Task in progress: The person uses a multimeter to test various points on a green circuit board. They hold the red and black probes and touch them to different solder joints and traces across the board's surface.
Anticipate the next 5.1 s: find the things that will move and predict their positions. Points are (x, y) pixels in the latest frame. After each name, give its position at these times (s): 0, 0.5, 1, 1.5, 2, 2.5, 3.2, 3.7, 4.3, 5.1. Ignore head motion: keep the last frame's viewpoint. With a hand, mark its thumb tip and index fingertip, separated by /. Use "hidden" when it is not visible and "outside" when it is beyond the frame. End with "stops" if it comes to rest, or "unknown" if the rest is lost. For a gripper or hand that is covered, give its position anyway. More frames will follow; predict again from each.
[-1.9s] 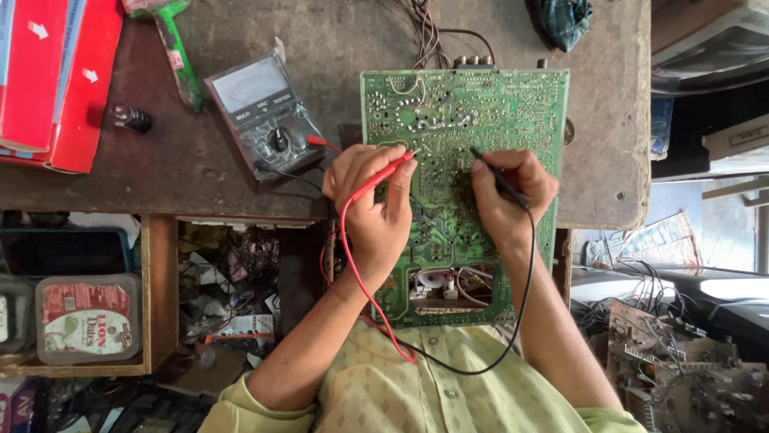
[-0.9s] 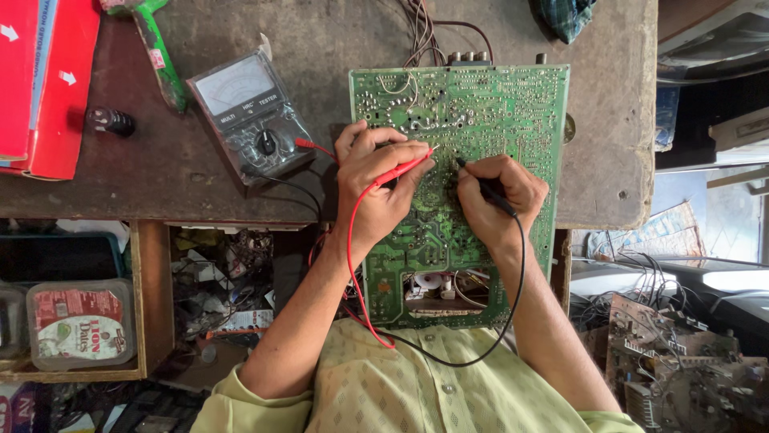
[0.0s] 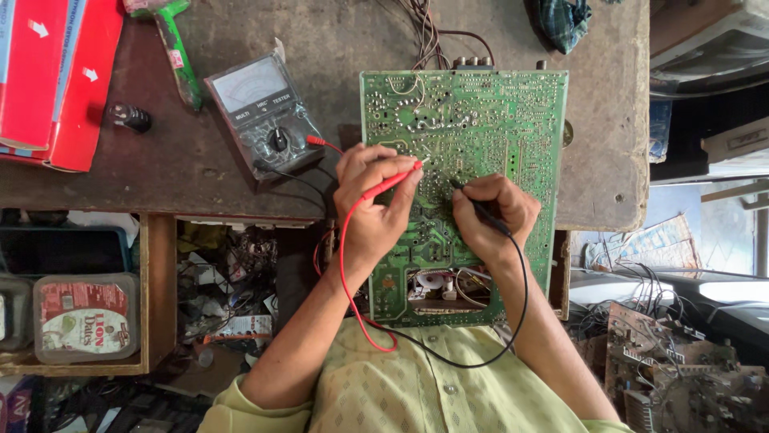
red multimeter probe: (393, 182) (403, 186) (404, 189) (397, 183) (399, 186) (403, 189) (402, 193) (395, 194) (376, 196) (349, 185)
black multimeter probe: (481, 209) (484, 204) (483, 201) (468, 192) (468, 210) (479, 204) (473, 200) (461, 207) (448, 204) (421, 196)
left hand: (419, 172)/(411, 164) (426, 177)/(421, 171) (427, 177)/(421, 175) (418, 173)/(411, 169) (418, 177)/(413, 172) (426, 180)/(418, 174) (421, 182)/(418, 180) (412, 183)/(406, 181) (395, 185)/(388, 184) (362, 181)/(354, 176)
right hand: (459, 191)/(473, 196) (466, 185)/(477, 191) (465, 181)/(477, 187) (453, 180)/(458, 176) (453, 193)/(461, 196) (461, 184)/(470, 188) (455, 180)/(466, 187) (442, 188)/(451, 189) (430, 189)/(437, 187) (405, 180)/(413, 187)

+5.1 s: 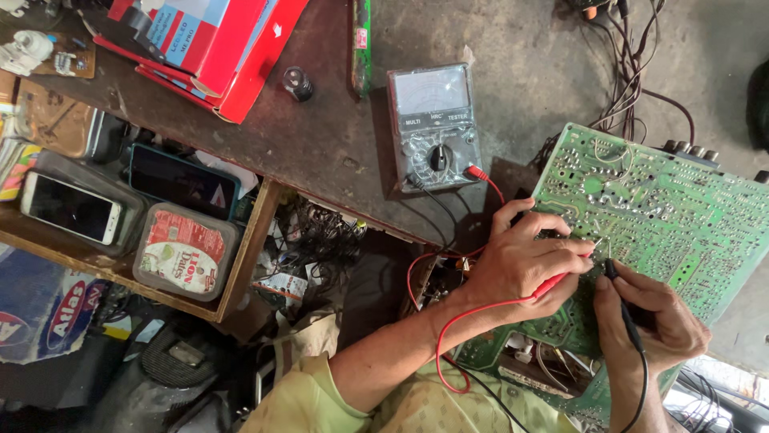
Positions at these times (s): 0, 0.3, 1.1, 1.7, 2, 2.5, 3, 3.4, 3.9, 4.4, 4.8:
red multimeter probe: (561, 274) (558, 273) (617, 292) (625, 290) (622, 289) (600, 291) (599, 293) (604, 294) (627, 297) (626, 300) (619, 301)
black multimeter probe: (625, 307) (623, 306) (710, 300) (723, 305) (714, 305) (699, 308) (699, 309) (701, 310) (730, 332) (721, 331) (704, 334)
left hand: (577, 275)/(579, 270) (574, 273)/(576, 267) (630, 286)/(650, 287) (632, 288)/(649, 287) (628, 287)/(644, 289) (601, 296)/(621, 290) (600, 295)/(623, 288) (606, 295)/(627, 290) (644, 289)/(654, 292) (641, 296)/(652, 297) (636, 297)/(648, 299)
right hand: (608, 278)/(615, 290) (605, 277)/(611, 287) (692, 276)/(712, 270) (682, 282)/(713, 287) (676, 285)/(701, 291) (661, 286)/(685, 299) (662, 288)/(684, 301) (664, 287)/(686, 300) (697, 297)/(721, 321) (693, 296)/(714, 318) (675, 300)/(694, 316)

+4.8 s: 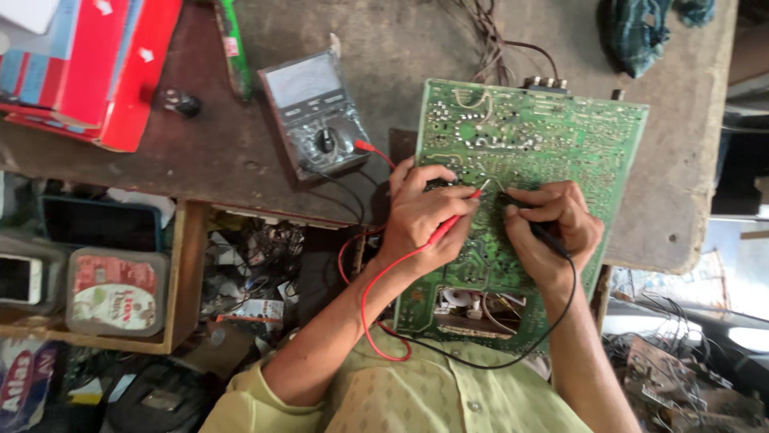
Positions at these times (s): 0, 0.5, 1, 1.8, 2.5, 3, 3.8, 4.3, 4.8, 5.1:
black multimeter probe: (538, 230) (533, 231) (533, 231) (558, 208) (562, 204) (553, 198) (550, 201) (548, 201) (548, 202) (580, 199)
left hand: (471, 211)/(472, 208) (468, 211)/(468, 210) (470, 212)/(470, 208) (481, 211)/(488, 206) (478, 213)/(485, 207) (476, 209)/(480, 203) (473, 212)/(480, 206) (471, 213)/(477, 207) (471, 214)/(477, 208) (478, 214)/(485, 208)
right hand: (513, 208)/(526, 216) (511, 209)/(525, 220) (511, 209)/(525, 218) (533, 195)/(564, 193) (535, 192)/(549, 186) (522, 190)/(541, 186) (519, 191)/(537, 190) (518, 192)/(535, 191) (518, 193)/(535, 194) (549, 188)/(573, 191)

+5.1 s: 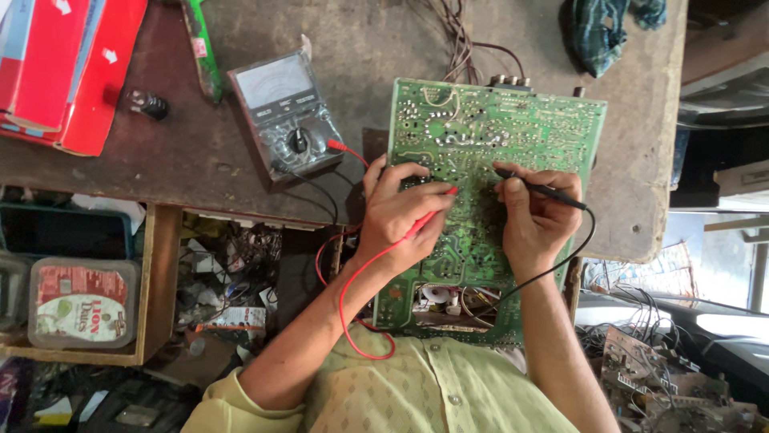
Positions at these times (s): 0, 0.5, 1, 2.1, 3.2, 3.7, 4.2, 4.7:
black multimeter probe: (541, 189) (527, 218) (523, 223) (502, 225) (541, 201) (523, 183) stops
left hand: (445, 207)/(450, 200) (459, 190)/(457, 175) (462, 196)/(460, 189) (453, 202)/(452, 196) (459, 204)/(460, 197) (452, 200)/(455, 188) (452, 197)/(451, 187) (450, 201)/(450, 191)
right hand: (512, 180)/(534, 182) (509, 200)/(514, 195) (503, 203)/(511, 202) (485, 207)/(489, 205) (513, 182)/(529, 179) (491, 182)/(517, 173) stops

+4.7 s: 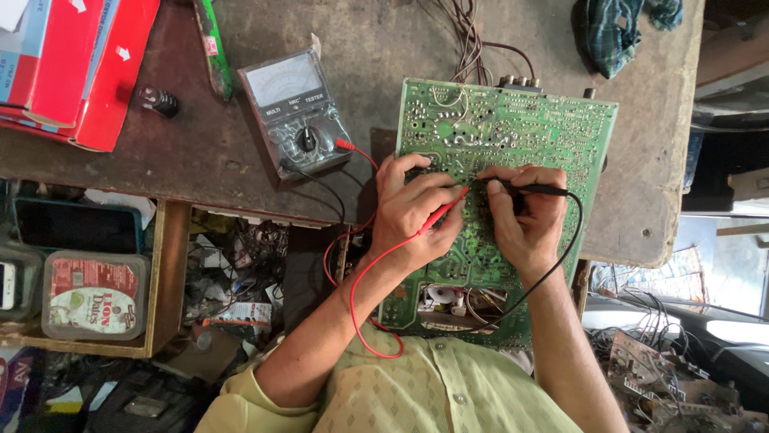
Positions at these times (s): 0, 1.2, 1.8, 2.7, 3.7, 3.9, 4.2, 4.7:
red multimeter probe: (445, 209) (424, 205) (413, 201) (401, 201) (379, 202) (379, 204) (377, 206) (373, 207)
black multimeter probe: (529, 188) (513, 220) (511, 221) (516, 204) (480, 212) (481, 216) (478, 219) (476, 232)
left hand: (457, 203)/(458, 193) (443, 191)/(434, 183) (433, 180)/(423, 173) (421, 179)/(411, 175) (401, 182)/(391, 172) (401, 184)/(391, 175) (398, 185)/(390, 176) (394, 187)/(385, 177)
right hand: (495, 182)/(520, 176) (494, 207)/(494, 199) (497, 210)/(495, 204) (493, 190)/(493, 183) (464, 202)/(463, 195) (462, 210)/(458, 205) (462, 210)/(459, 202) (454, 223)/(451, 215)

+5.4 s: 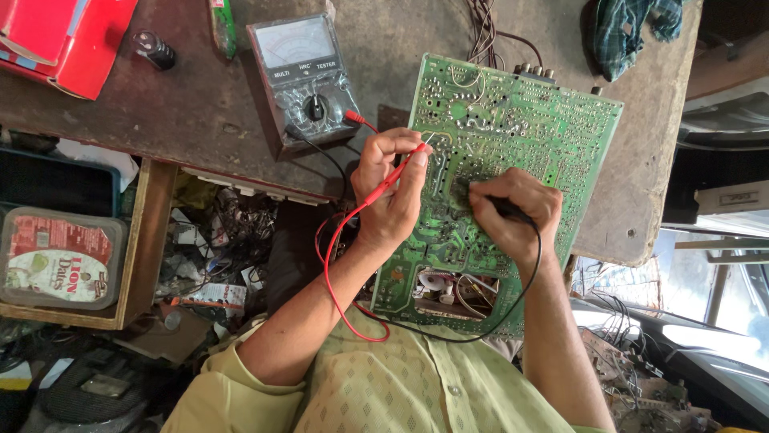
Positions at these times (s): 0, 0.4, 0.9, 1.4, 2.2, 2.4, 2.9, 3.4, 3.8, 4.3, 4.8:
red multimeter probe: (396, 174) (398, 175) (399, 177) (401, 177) (449, 177) (450, 179) (473, 184) (487, 184) (481, 168) stops
black multimeter probe: (501, 206) (502, 225) (499, 223) (508, 215) (516, 241) (523, 243) (560, 242) (588, 204) (586, 204) (574, 200) (570, 208)
left hand: (420, 154)/(412, 145) (423, 155)/(413, 144) (425, 156)/(417, 147) (427, 156)/(418, 149) (473, 164)/(466, 159) (476, 166)/(470, 161) (498, 176)/(498, 165) (508, 178)/(515, 163) (508, 164)/(504, 145) (502, 162)/(497, 149) (504, 168)/(500, 154)
right hand: (481, 195)/(479, 187) (470, 221)/(468, 214) (469, 220)/(467, 209) (481, 204)/(479, 198) (503, 220)/(499, 225) (515, 214)/(509, 226) (554, 215)/(548, 226) (569, 191)/(585, 185) (562, 195)/(564, 187) (548, 190)/(553, 181) (545, 190)/(565, 194)

